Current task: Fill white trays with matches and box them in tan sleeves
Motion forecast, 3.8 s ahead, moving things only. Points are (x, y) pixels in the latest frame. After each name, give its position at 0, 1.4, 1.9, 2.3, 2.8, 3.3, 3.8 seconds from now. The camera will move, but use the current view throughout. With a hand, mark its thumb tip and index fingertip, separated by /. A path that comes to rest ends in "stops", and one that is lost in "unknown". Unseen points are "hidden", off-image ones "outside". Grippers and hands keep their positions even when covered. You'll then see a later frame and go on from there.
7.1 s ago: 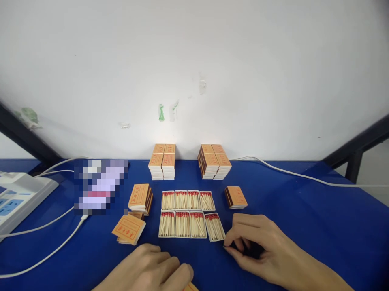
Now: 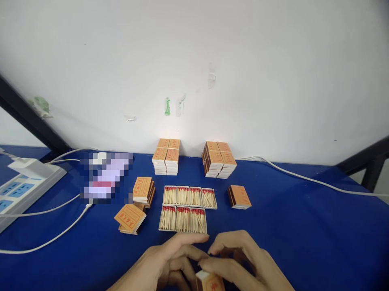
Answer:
tan matchbox sleeve with red print: (211, 282) hidden (205, 271) (250, 193) (245, 193) stops
left hand: (191, 258)/(211, 237) outside/(205, 241) outside/(196, 231) unknown

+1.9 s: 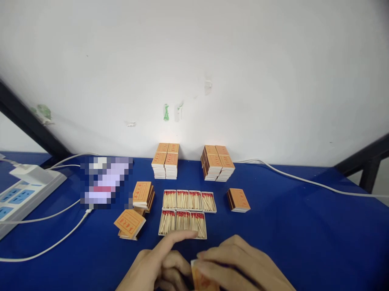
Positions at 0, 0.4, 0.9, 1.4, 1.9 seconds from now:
tan matchbox sleeve with red print: (204, 276) (248, 196) (243, 196) stops

